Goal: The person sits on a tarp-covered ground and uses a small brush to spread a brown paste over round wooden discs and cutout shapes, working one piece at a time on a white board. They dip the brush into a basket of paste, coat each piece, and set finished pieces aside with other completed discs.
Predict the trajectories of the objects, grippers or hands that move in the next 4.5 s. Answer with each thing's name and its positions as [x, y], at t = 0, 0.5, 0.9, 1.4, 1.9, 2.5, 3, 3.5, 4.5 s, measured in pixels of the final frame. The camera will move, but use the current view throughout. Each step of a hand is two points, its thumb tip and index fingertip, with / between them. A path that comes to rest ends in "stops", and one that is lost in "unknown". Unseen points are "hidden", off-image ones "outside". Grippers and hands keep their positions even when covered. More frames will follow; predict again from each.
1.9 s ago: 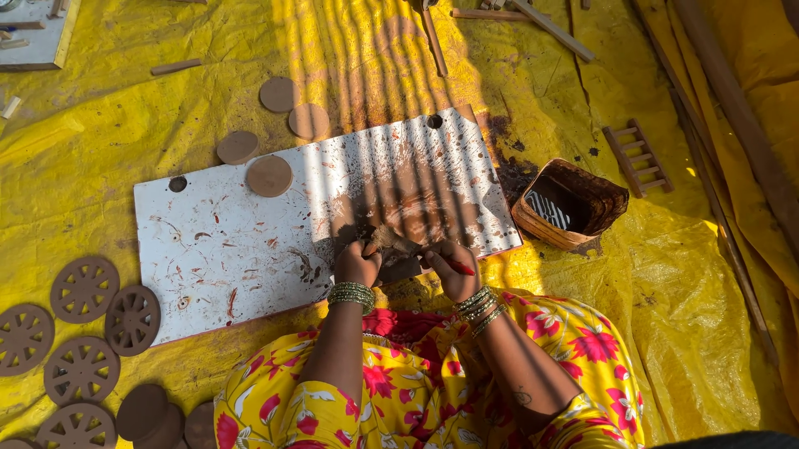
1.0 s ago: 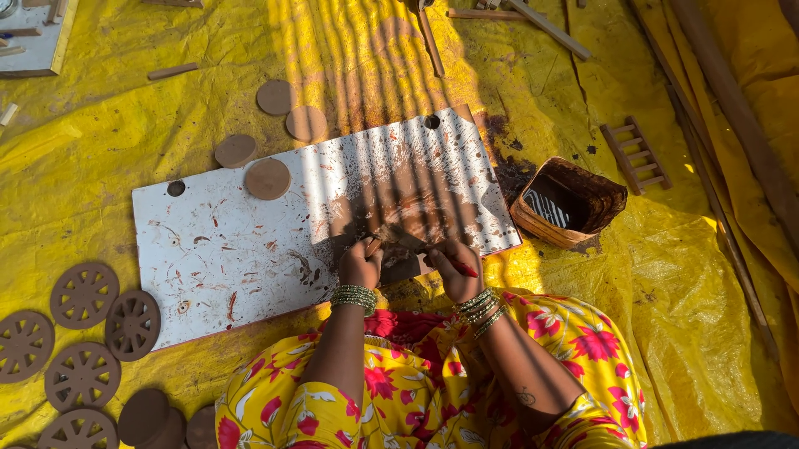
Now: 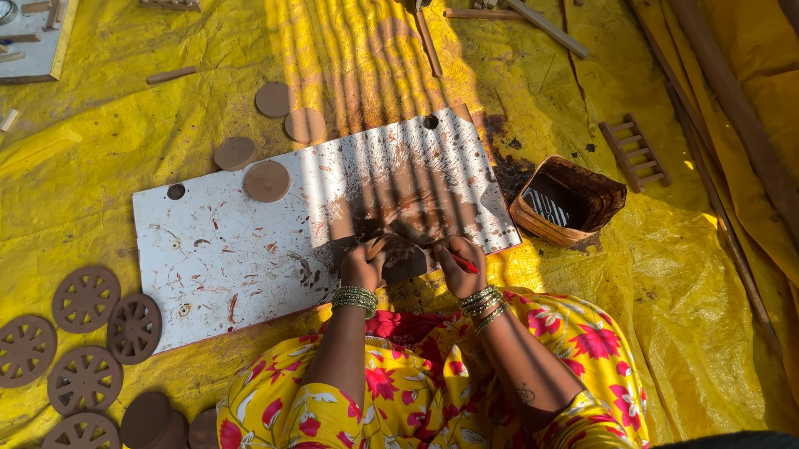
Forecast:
red-handled paint brush: [432, 248] [416, 264] [419, 259] [421, 260] [426, 254] [418, 257] [434, 237] [427, 247] [422, 247]
left hand: [380, 253]/[376, 244] [380, 259]/[371, 257] [376, 251]/[364, 237] [376, 253]/[367, 238] [374, 253]/[366, 238] [377, 250]/[369, 241] [378, 248]/[371, 237] [375, 244]/[364, 232] [363, 251]/[351, 239]
right hand: [434, 252]/[431, 253] [422, 263]/[421, 264] [424, 260]/[424, 262] [427, 260]/[427, 262] [428, 258]/[428, 262] [423, 256]/[423, 257] [435, 241]/[432, 249] [434, 245]/[428, 249] [428, 241]/[423, 249]

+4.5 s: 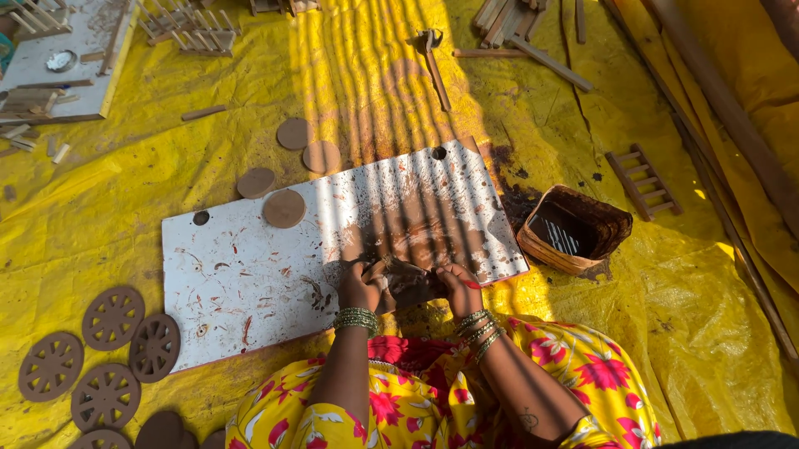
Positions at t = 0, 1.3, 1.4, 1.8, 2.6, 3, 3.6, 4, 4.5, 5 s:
red-handled paint brush: [433, 273] [418, 292] [425, 284] [422, 293] [434, 274] [430, 274] [421, 294] [422, 305] [413, 301] [411, 299]
small round wooden disc: [378, 267] [384, 271] [385, 273] [394, 273] [397, 266] [393, 264] [380, 271] stops
left hand: [376, 276]/[364, 265] [370, 257]/[380, 257] [370, 257]/[379, 256] [383, 257]/[386, 262] [386, 257]/[395, 253] [382, 257]/[390, 251] [362, 256]/[377, 264] [363, 259]/[372, 255] stops
right hand: [439, 268]/[434, 275] [430, 290]/[423, 291] [429, 284]/[428, 291] [429, 294]/[424, 288] [440, 277]/[432, 275] [437, 278]/[429, 282] [419, 303]/[418, 292] [419, 311]/[424, 297] [424, 305]/[424, 294] [419, 310]/[419, 305]

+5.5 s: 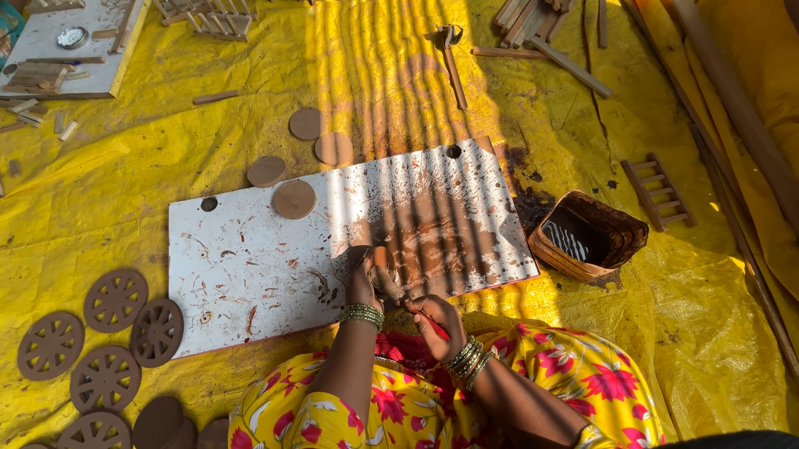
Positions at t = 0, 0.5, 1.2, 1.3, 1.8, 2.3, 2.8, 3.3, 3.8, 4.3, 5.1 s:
red-handled paint brush: [409, 306] [414, 301] [422, 304] [424, 299] [420, 304] [425, 292] [415, 305] [426, 298] [427, 308] [421, 312] [434, 276]
left hand: [363, 252]/[367, 255] [354, 256]/[358, 258] [367, 251]/[373, 256] [366, 250]/[374, 251] [367, 247]/[372, 247] [368, 249]/[374, 248] [368, 252]/[377, 253] [366, 254]/[372, 254] [365, 254]/[373, 254] [365, 254]/[371, 252] [390, 271]/[382, 255]
right hand: [416, 315]/[413, 308] [419, 306]/[414, 302] [426, 309]/[420, 304] [427, 306]/[422, 304] [425, 310]/[430, 297] [427, 303]/[422, 298] [424, 305]/[425, 297] [423, 300]/[422, 298] [428, 312]/[429, 313] [431, 314]/[432, 307] [444, 287]/[439, 279]

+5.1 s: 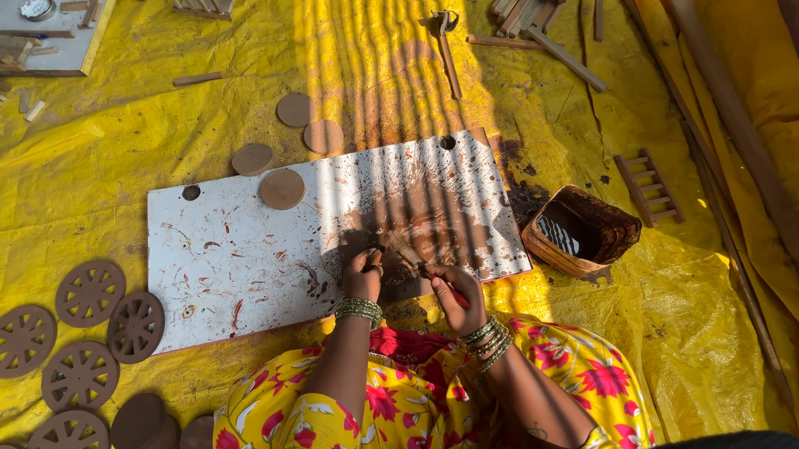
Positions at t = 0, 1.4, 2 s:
red-handled paint brush: [424, 269] [419, 269] [447, 261]
left hand: [379, 263]/[371, 246] [353, 246]/[352, 239] [345, 244]/[350, 242]
right hand: [434, 280]/[430, 272] [422, 281]/[421, 269] [451, 272]/[445, 263]

